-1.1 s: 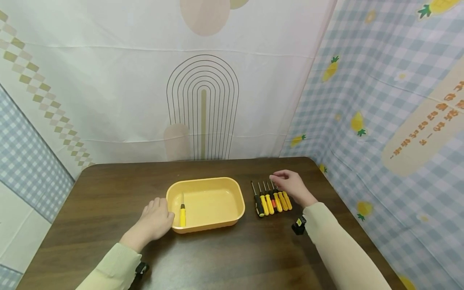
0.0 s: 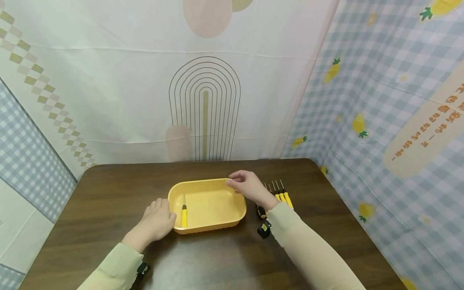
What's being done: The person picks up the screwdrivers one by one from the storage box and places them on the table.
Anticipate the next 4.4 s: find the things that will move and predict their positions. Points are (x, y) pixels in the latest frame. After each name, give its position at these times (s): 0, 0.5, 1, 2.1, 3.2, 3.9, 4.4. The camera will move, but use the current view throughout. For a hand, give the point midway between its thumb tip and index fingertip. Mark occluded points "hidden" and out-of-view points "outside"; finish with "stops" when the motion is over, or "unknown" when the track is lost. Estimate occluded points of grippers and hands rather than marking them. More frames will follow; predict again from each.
yellow-handled screwdriver with black collar: (184, 213) (184, 213) (184, 213) (189, 213) (211, 208) (237, 193) (263, 187)
right hand: (230, 180) (208, 194) (193, 205) (192, 212) (211, 206) (236, 190) (262, 184)

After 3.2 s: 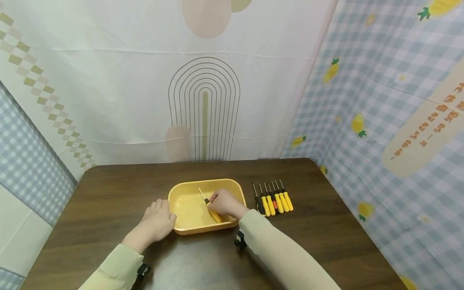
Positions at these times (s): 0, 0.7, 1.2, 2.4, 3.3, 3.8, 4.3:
yellow-handled screwdriver with black collar: (211, 208) (237, 193) (263, 187) (289, 193) (292, 197) stops
right hand: (211, 206) (236, 190) (262, 184) (288, 187) (293, 194) stops

